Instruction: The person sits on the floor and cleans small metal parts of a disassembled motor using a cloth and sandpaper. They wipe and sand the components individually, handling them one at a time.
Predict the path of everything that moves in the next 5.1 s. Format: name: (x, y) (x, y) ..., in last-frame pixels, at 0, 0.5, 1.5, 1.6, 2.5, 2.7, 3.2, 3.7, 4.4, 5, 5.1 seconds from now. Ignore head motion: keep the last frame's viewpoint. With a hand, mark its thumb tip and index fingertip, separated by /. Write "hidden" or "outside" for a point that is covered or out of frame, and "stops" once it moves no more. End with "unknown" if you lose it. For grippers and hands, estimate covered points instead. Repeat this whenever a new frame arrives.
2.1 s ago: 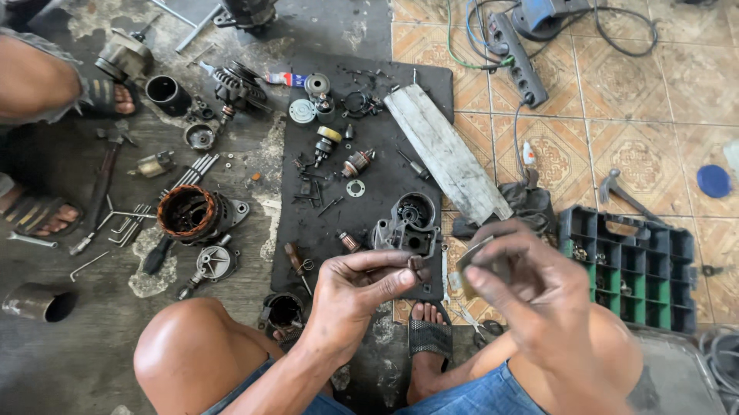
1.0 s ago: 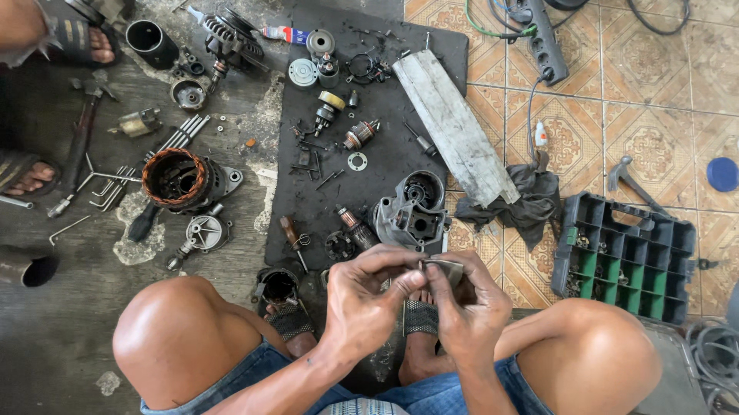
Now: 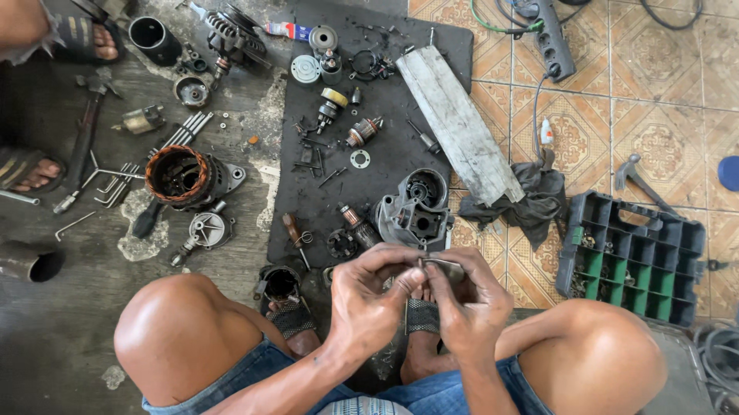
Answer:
left hand: (424, 272)/(425, 261) (423, 271)/(424, 259) (428, 278)/(427, 265) (428, 279)/(428, 265) (433, 288)/(430, 273) (430, 289)/(431, 265) (430, 282)/(428, 270) (429, 285)/(428, 272) (425, 279)/(421, 266) (430, 286)/(427, 275) (425, 280)/(421, 267)

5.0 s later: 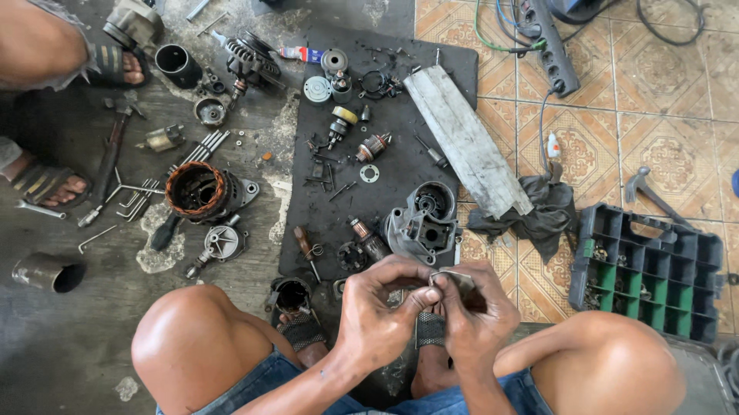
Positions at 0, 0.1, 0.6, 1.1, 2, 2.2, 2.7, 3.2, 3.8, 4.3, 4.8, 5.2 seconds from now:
folded grey and yellow sandpaper: (457, 281) (455, 282) (452, 286) (467, 284) (467, 291) (471, 289) (467, 288) (468, 288) (452, 285) (454, 273) (455, 278) (447, 274)
left hand: (438, 291)/(435, 281) (433, 285)/(429, 273) (429, 279)/(424, 269) (440, 295)/(436, 274) (427, 285)/(424, 266) (427, 286)/(429, 265) (441, 296)/(434, 277) (430, 286)/(434, 270) (429, 284)/(427, 264) (431, 288)/(428, 268) (444, 293)/(436, 277) (433, 283)/(427, 268)
right hand: (443, 274)/(445, 279) (438, 274)/(440, 275) (435, 273)/(435, 276) (451, 277)/(450, 276) (443, 290)/(459, 275) (455, 285)/(465, 275) (445, 279)/(455, 278) (449, 290)/(472, 271) (460, 271)/(455, 288) (456, 276)/(477, 274) (444, 274)/(450, 270) (434, 269)/(440, 269)

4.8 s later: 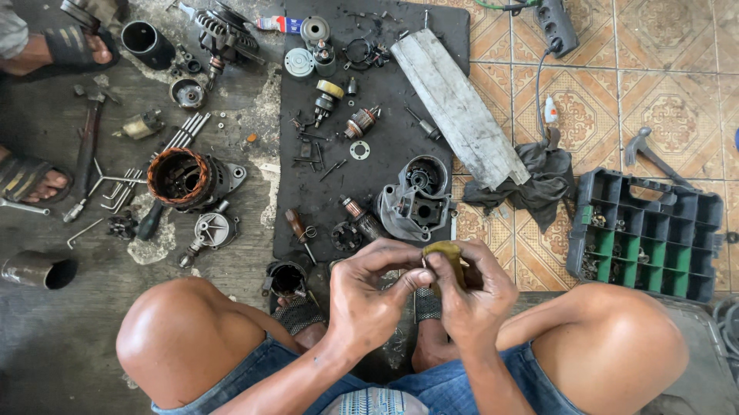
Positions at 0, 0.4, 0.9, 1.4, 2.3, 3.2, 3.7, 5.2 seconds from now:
small copper contact piece: (424, 263) (416, 251) (415, 251) (414, 248) (415, 257) (417, 261) (416, 258) (423, 269)
left hand: (433, 274)/(425, 258) (423, 263)/(416, 248) (423, 264)/(414, 249) (421, 259)/(417, 246) (422, 266)/(419, 251) (422, 269)/(420, 256) (423, 268)/(417, 254) (428, 275)/(428, 267)

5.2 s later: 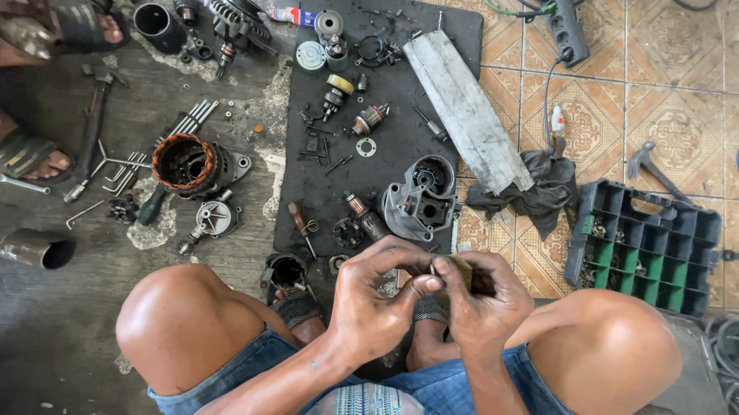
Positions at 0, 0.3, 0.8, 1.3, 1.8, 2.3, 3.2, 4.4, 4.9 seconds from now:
small copper contact piece: (433, 269) (433, 269) (430, 263) (434, 268) (433, 266) (435, 265) (426, 245) (426, 240) (434, 244)
folded grey and yellow sandpaper: (456, 270) (455, 270) (450, 278) (450, 276) (452, 280) (454, 275) (445, 258) (461, 262) (451, 252)
left hand: (439, 274)/(438, 266) (440, 277)/(435, 267) (434, 271)/(433, 259) (435, 271)/(438, 259) (437, 276)/(435, 262) (442, 275)/(438, 260) (433, 254)/(428, 241) (424, 246)/(422, 233) (440, 253)/(435, 237)
right hand: (445, 258)/(456, 262) (445, 258)/(453, 262) (442, 266)/(448, 264) (444, 260)/(450, 263) (444, 267)/(451, 264) (444, 266)/(452, 264) (437, 235)/(443, 237) (463, 247)/(466, 238) (443, 239)/(447, 237)

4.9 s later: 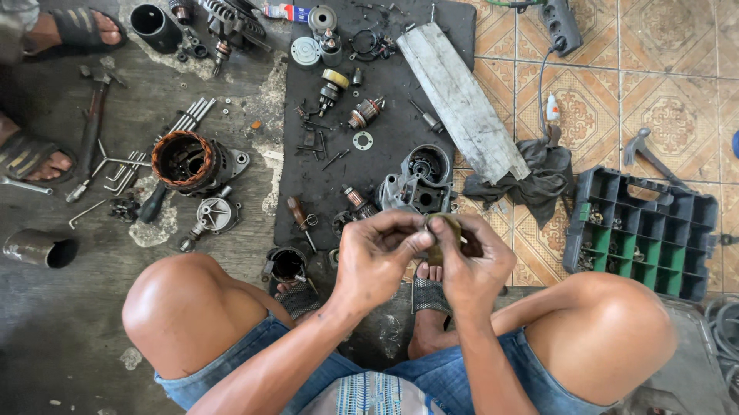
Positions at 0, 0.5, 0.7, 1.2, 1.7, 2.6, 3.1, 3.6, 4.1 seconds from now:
small copper contact piece: (427, 226) (418, 215) (415, 215) (421, 219) (418, 214) (427, 234) (432, 228) (432, 232) (427, 226)
folded grey and yellow sandpaper: (445, 234) (437, 236) (434, 237) (438, 234) (435, 250) (446, 240) stops
left hand: (433, 235)/(428, 220) (426, 223)/(424, 211) (419, 222)/(418, 212) (426, 227)/(424, 216) (416, 222)/(416, 209) (433, 238)/(429, 227) (436, 234)/(435, 224) stops
right hand: (436, 222)/(440, 220) (424, 219)/(429, 215) (421, 222)/(428, 216) (421, 221)/(428, 222) (423, 233)/(430, 231) (432, 229)/(440, 225) (443, 227)/(448, 223) (443, 224)/(451, 227) (436, 223)/(447, 228)

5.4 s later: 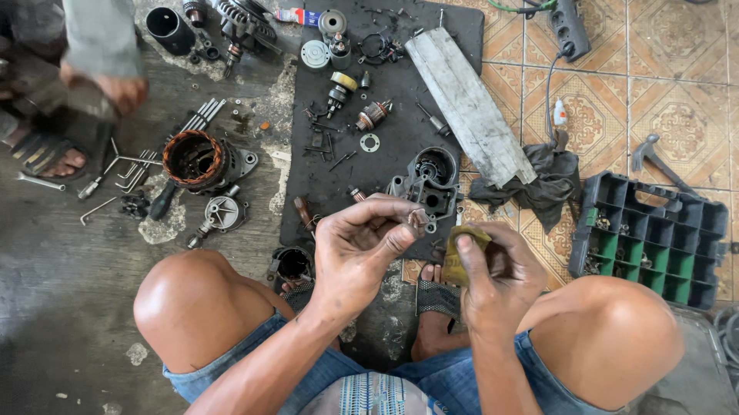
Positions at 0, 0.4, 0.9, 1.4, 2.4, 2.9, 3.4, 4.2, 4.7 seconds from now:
small copper contact piece: (417, 219) (437, 241) (428, 230) (431, 227) (432, 228) (436, 229) (435, 229) (433, 227) (437, 232)
left hand: (415, 228)/(416, 211) (444, 251)/(443, 236) (431, 236)/(433, 224) (437, 235)/(439, 223) (435, 233)/(437, 223) (437, 237)/(437, 227) (442, 235)/(437, 224) (438, 233)/(435, 224) (442, 238)/(438, 227)
right hand: (458, 236)/(473, 230) (449, 233)/(458, 231) (442, 230)/(450, 232) (447, 225)/(450, 225) (442, 223)/(452, 229) (446, 220)/(453, 226) (451, 224)/(455, 232) (445, 220)/(453, 226) (450, 219)/(459, 228)

